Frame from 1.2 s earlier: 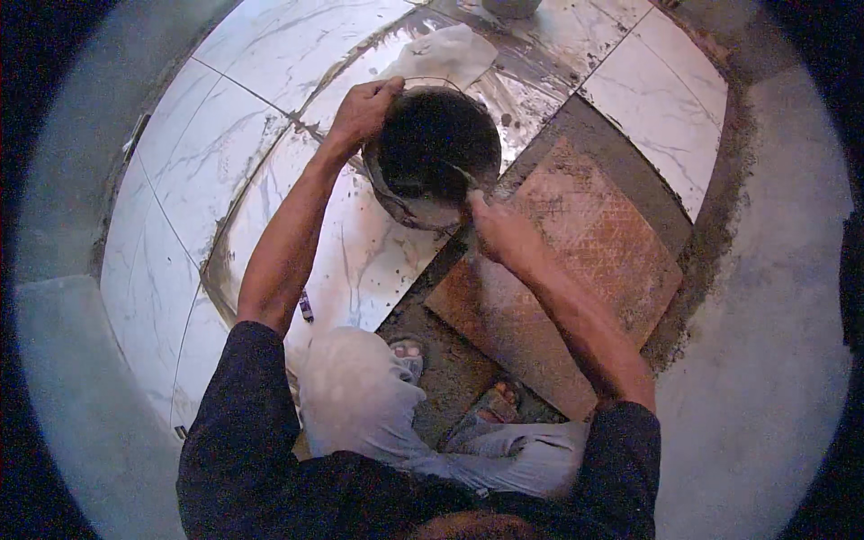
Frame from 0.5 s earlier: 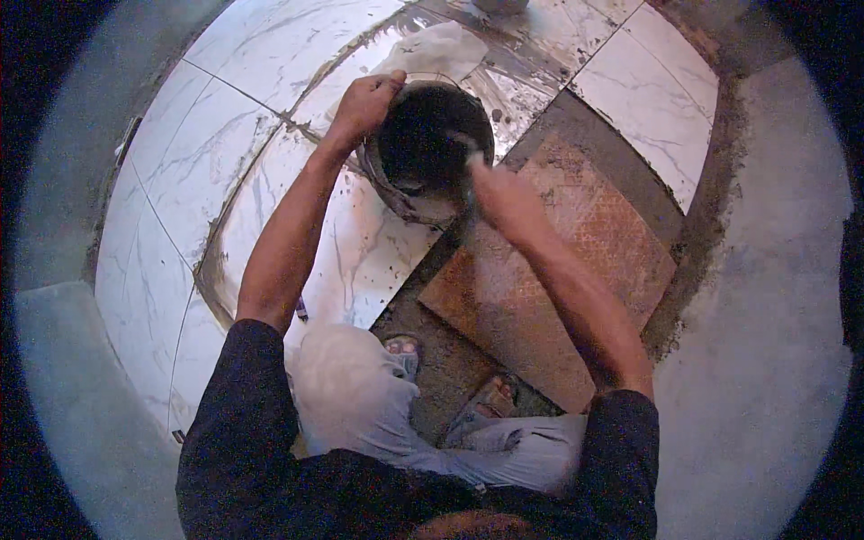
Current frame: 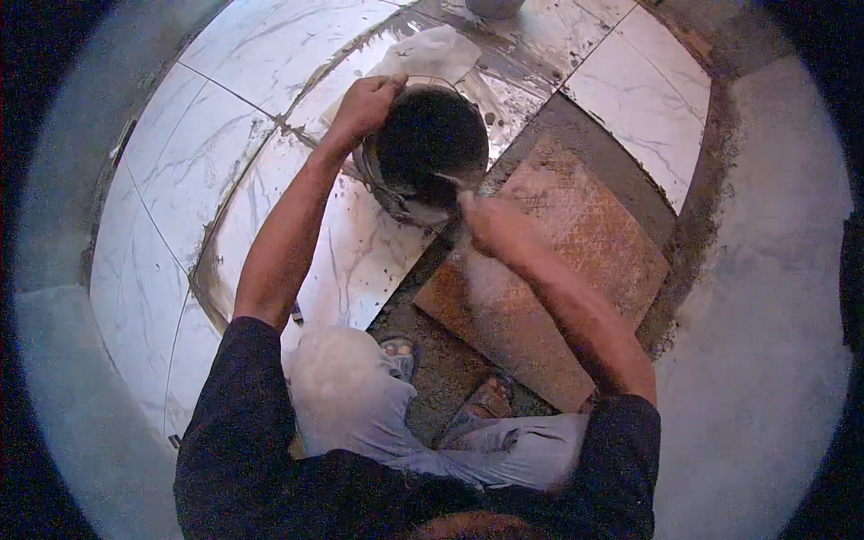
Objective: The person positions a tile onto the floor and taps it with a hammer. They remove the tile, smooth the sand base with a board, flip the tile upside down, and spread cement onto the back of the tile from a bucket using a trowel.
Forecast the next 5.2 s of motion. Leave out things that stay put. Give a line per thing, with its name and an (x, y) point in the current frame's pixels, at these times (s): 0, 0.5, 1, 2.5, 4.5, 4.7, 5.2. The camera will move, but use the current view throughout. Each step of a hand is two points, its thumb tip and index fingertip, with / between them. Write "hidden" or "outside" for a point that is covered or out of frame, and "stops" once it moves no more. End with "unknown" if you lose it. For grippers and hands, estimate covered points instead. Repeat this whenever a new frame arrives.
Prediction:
black cement bucket: (425, 153) (433, 152) (447, 155) (598, 273) (526, 175) (533, 183) (526, 177)
wooden-handled trowel: (458, 189) (473, 135) (480, 137) (590, 297) (619, 315) (607, 272) (621, 276)
left hand: (407, 72)/(400, 89) (418, 68)/(408, 86) (455, 71)/(441, 84) (636, 244)/(627, 234) (503, 84)/(496, 97) (504, 95)/(499, 103) (491, 83)/(487, 95)
right hand: (483, 205)/(476, 187) (480, 176)/(480, 162) (503, 167)/(496, 143) (582, 305)/(589, 288) (611, 322)/(611, 318) (616, 281)/(608, 278) (623, 283)/(617, 282)

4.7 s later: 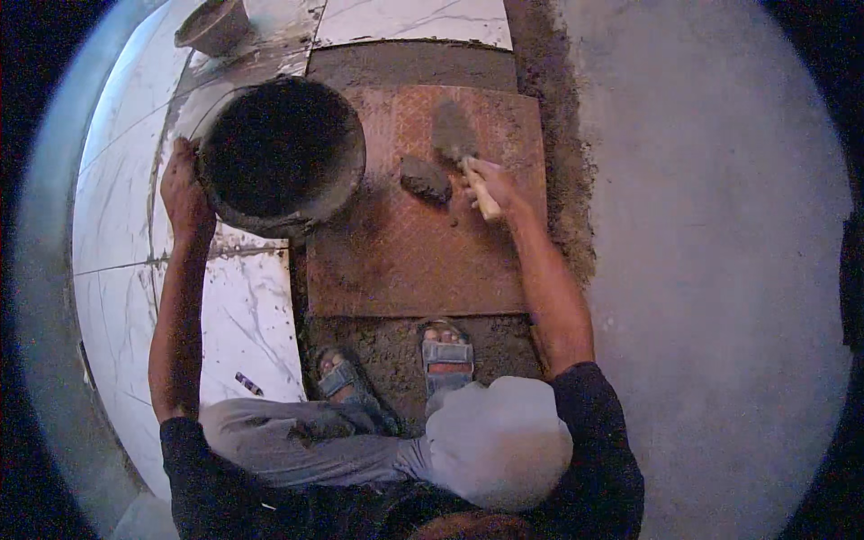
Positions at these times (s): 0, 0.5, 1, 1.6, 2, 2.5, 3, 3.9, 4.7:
black cement bucket: (282, 157) (272, 158) (186, 187) (164, 241) (189, 224) (200, 235) (215, 235) (246, 216) (262, 201)
wooden-handled trowel: (463, 157) (488, 148) (435, 123) (379, 263) (378, 257) (406, 312) (405, 294) (431, 337) (505, 329)
left hand: (185, 136)/(208, 134) (169, 141)/(194, 139) (90, 204)/(112, 191) (74, 251)/(96, 241) (83, 221)/(112, 212) (86, 221)/(118, 205) (101, 204)/(133, 192) (129, 163)/(161, 156) (157, 156)/(171, 145)
right hand: (477, 157)/(472, 161) (493, 153)/(492, 157) (439, 125)/(445, 126) (405, 248)/(394, 236) (404, 266)/(391, 252) (438, 304)/(429, 286) (422, 273)/(412, 260) (443, 328)/(459, 343) (538, 376)/(540, 349)

